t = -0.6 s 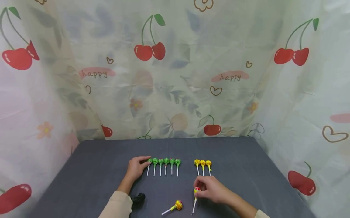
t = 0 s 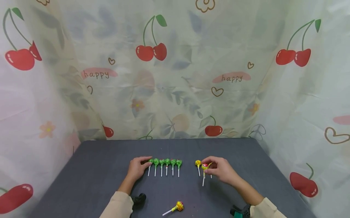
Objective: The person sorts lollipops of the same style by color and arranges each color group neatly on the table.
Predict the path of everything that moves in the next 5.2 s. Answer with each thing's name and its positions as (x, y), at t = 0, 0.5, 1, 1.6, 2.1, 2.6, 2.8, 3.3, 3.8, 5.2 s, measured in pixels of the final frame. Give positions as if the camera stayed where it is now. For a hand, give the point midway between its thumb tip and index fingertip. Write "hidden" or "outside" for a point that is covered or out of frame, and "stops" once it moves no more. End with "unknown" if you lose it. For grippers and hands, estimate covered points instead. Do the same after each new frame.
yellow lollipop: (205, 172) (209, 162) (217, 165) stops
right hand: (202, 165) (206, 156) (213, 158) (214, 160) (213, 160) (213, 161) (213, 161) (213, 161) (214, 160) (186, 163)

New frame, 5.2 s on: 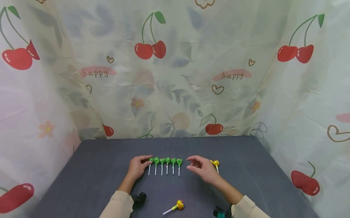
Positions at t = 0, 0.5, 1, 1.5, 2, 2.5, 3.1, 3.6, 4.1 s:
yellow lollipop: (176, 207) (176, 207) (176, 207) (178, 202) (186, 192) (197, 179) (209, 164) (217, 159) (223, 164)
right hand: (187, 162) (178, 184) (177, 200) (181, 199) (187, 185) (196, 171) (208, 158) (216, 152) (220, 157)

